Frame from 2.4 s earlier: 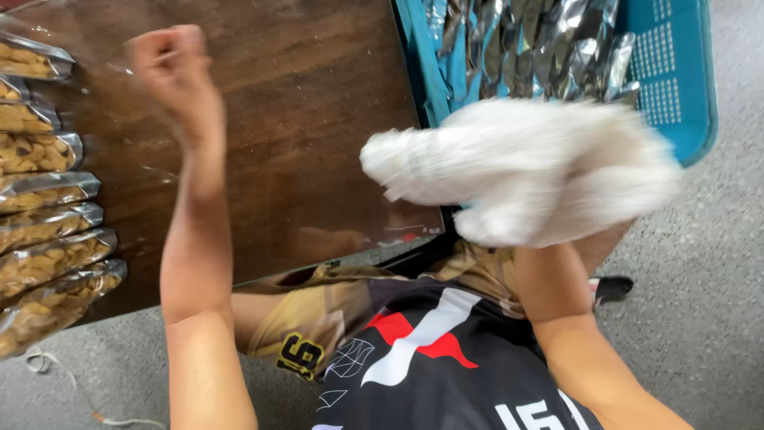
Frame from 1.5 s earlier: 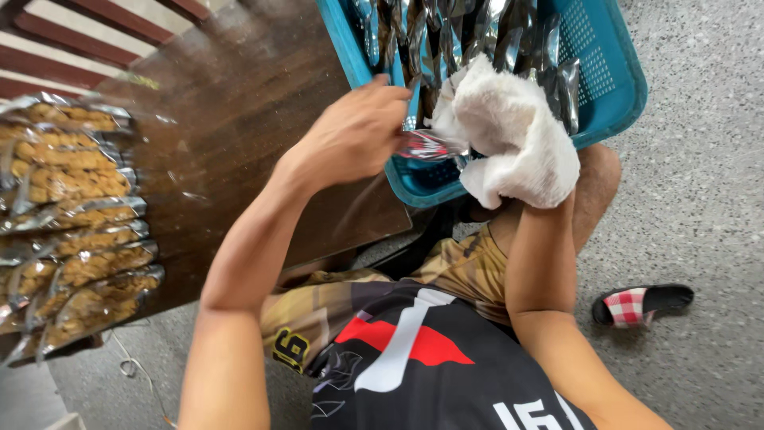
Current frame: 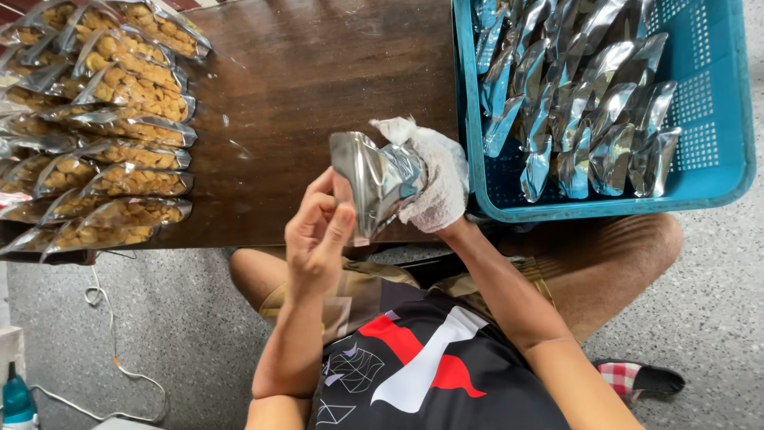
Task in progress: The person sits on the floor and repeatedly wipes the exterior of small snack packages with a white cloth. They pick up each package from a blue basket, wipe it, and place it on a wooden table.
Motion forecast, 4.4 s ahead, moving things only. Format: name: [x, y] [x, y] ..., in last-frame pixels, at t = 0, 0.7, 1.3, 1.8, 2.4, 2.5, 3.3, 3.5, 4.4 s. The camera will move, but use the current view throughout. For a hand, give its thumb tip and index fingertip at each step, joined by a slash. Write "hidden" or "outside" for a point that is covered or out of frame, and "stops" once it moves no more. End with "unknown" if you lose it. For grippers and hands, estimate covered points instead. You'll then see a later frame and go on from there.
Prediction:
white cloth: [432, 173] [427, 188] [413, 206] [412, 208] [417, 207] [416, 209] [430, 204] [432, 205] [423, 189]
foil snack pouch: [376, 179] [370, 215] [366, 214] [370, 208] [370, 188] [363, 191] [379, 182] [379, 182] [360, 194]
left hand: [342, 210]/[346, 217] [309, 234]/[316, 187] [375, 229]/[363, 200] [381, 221]/[364, 199] [369, 185]/[364, 191] [364, 183]/[362, 190] [386, 179]/[379, 178] [388, 181]/[379, 180] [390, 188]/[389, 180]
right hand: [390, 196]/[394, 152] [383, 232]/[380, 190] [377, 223]/[380, 215] [385, 213]/[369, 199] [385, 208]/[369, 190] [382, 213]/[369, 184] [401, 200]/[389, 176] [398, 202]/[385, 179] [405, 210]/[403, 183]

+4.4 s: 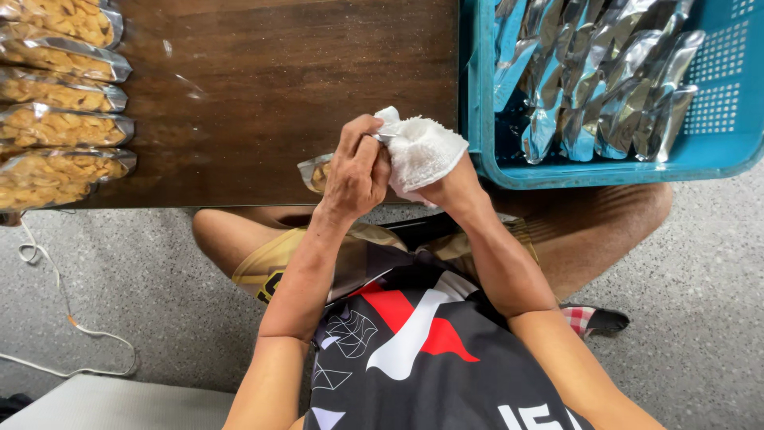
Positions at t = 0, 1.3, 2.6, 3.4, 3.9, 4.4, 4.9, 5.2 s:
white cloth: [420, 152] [690, 141] [486, 104] [435, 116] [414, 182] [454, 140] [438, 140] [432, 143]
foil snack pouch: [352, 158] outside stops
foil snack pouch: [513, 74] [513, 74] [445, 114] [412, 141] [383, 157] [401, 160] [395, 130] [389, 128]
left hand: [383, 149]/[382, 140] outside [441, 140]/[433, 153] [398, 167]/[391, 182] [397, 169]/[373, 117] [400, 174]/[368, 140] [390, 132]/[359, 98] [385, 125]/[374, 129]
right hand: [399, 175]/[398, 144] [655, 99]/[672, 83] [411, 122]/[424, 84] [393, 151]/[391, 114] [399, 203]/[388, 171] [404, 171]/[407, 133] [408, 152]/[410, 127] [409, 159]/[408, 125]

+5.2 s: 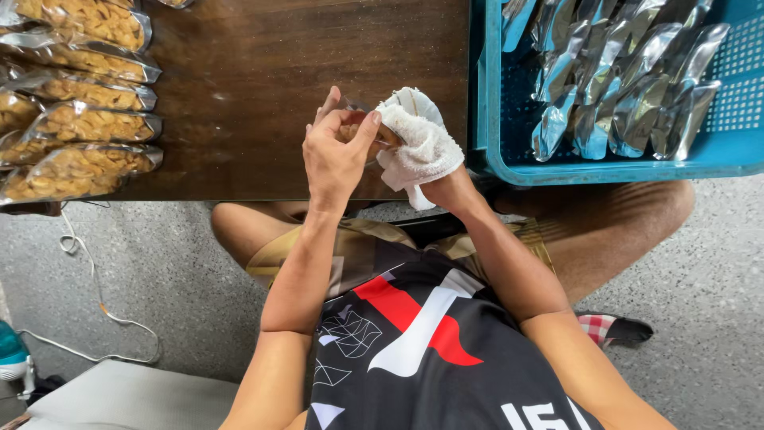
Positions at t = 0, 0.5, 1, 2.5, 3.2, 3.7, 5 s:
white cloth: [418, 143] [413, 146] [413, 138] [688, 142] [651, 129] [583, 96] [428, 144]
foil snack pouch: [364, 129] [355, 135] [343, 153] [128, 6] [131, 18] stops
foil snack pouch: [518, 21] [518, 21] [518, 21] [518, 21] outside [545, 42] [358, 145]
left hand: [372, 125]/[362, 129] [382, 129]/[376, 136] [393, 140]/[382, 133] [183, 6]/[141, 18] outside [528, 103]/[508, 96] [362, 174]/[337, 88]
right hand: [394, 159]/[394, 125] [384, 163]/[373, 128] [394, 145]/[392, 132] [708, 99]/[722, 70] [696, 78]/[689, 45] [478, 119]/[495, 52] [396, 200]/[391, 139]

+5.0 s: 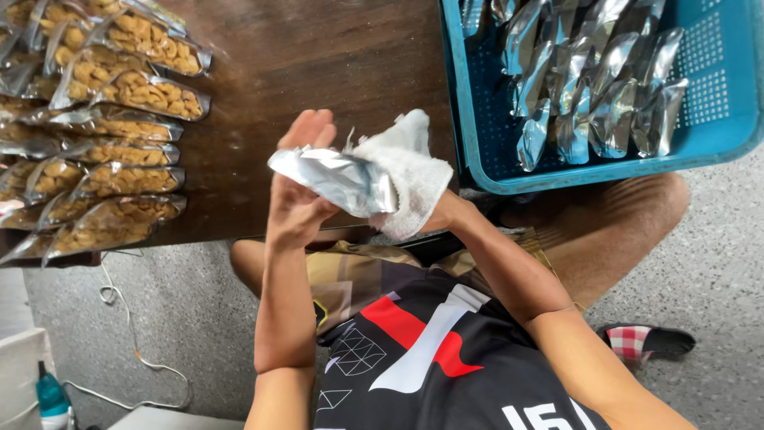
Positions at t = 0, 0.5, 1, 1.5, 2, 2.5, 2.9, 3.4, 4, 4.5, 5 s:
white cloth: [406, 173] [395, 148] [407, 157] [413, 154] [402, 162] [404, 168] [403, 169] [474, 177] [631, 113] [604, 135] [597, 132]
foil snack pouch: [337, 179] [353, 182] [361, 170] [363, 148] [344, 164] [344, 189] [351, 183] [192, 139] [131, 93] [158, 81] [158, 81]
left hand: [330, 202]/[306, 133] [367, 185]/[346, 161] [379, 179]/[364, 155] [361, 141]/[353, 151] [373, 149]/[364, 158] [379, 167]/[370, 169] [366, 202]/[329, 156] [227, 136]/[184, 138] [186, 99]/[155, 113] [551, 84]/[541, 83] [531, 69]/[557, 57]
right hand: [382, 226]/[372, 171] [369, 185]/[367, 156] [396, 175]/[390, 151] [411, 171]/[400, 148] [401, 174]/[391, 153] [400, 177]/[391, 165] [409, 177]/[398, 168] [456, 150]/[463, 125] [567, 103]/[581, 83] [603, 79]/[615, 62] [612, 77]/[619, 65]

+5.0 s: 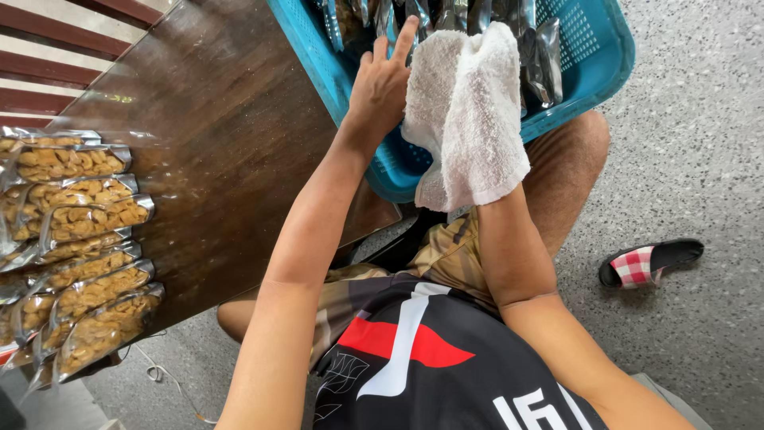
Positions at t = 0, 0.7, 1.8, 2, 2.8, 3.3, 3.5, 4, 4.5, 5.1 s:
white cloth: [468, 117] [489, 101] [360, 159] [344, 156] [346, 195] [327, 217] [302, 197] [300, 216] [317, 199] [314, 205]
foil snack pouch: hidden [408, 43] [268, 143] [252, 223] [240, 284] [212, 276] [257, 250] [261, 254] [270, 241] [261, 244]
left hand: [402, 72]/[418, 52] [406, 75]/[424, 42] [290, 219]/[292, 226] [272, 249]/[274, 255] [232, 323]/[236, 284] [257, 252]/[224, 235] [314, 240]/[272, 229] [322, 240]/[278, 234] [297, 229]/[265, 222] [272, 213]/[277, 216]
right hand: [451, 68]/[461, 47] [465, 69]/[478, 49] [300, 207]/[290, 157] [297, 213]/[283, 165] [305, 243]/[288, 196] [327, 210]/[321, 197] [309, 241]/[298, 226] [297, 233]/[289, 218] [328, 226]/[324, 218] [328, 228]/[312, 216]

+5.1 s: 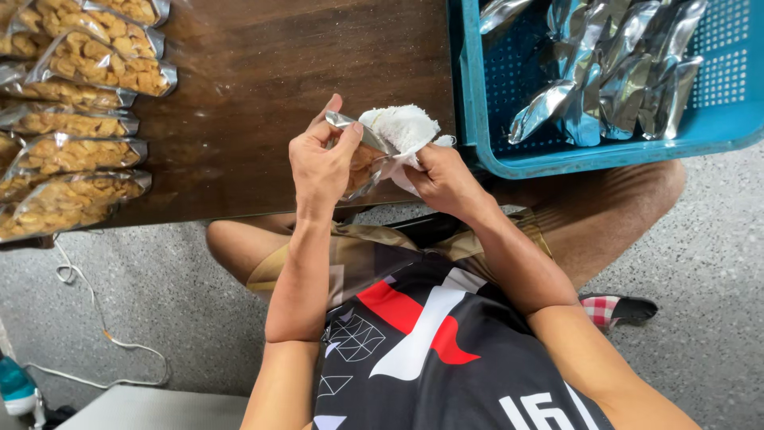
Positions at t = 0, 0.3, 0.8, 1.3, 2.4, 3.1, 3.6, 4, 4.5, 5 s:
white cloth: [400, 136] [402, 137] [400, 135] [395, 139] [592, 126] [667, 111] [520, 101] [452, 205] [418, 142] [466, 193]
foil snack pouch: [361, 153] [365, 145] [354, 153] [347, 166] [115, 100] stops
foil snack pouch: [540, 111] [540, 111] [540, 111] [540, 111] hidden [535, 102] [465, 35] [314, 130] [351, 132] [295, 120]
left hand: [358, 126]/[360, 131] [368, 121]/[363, 132] [384, 144]/[371, 142] [357, 157]/[350, 156] [98, 128]/[110, 116] [529, 82]/[531, 71] [477, 130]/[466, 136] [286, 152]/[289, 172] [349, 167]/[352, 175] [261, 151]/[265, 171]
right hand: [404, 166]/[393, 148] [388, 166]/[393, 154] [399, 150]/[406, 144] [395, 173]/[395, 155] [552, 105]/[556, 88] [670, 62]/[679, 46] [434, 143]/[441, 94] [393, 201]/[382, 150] [357, 158]/[355, 141] [360, 170]/[358, 154]

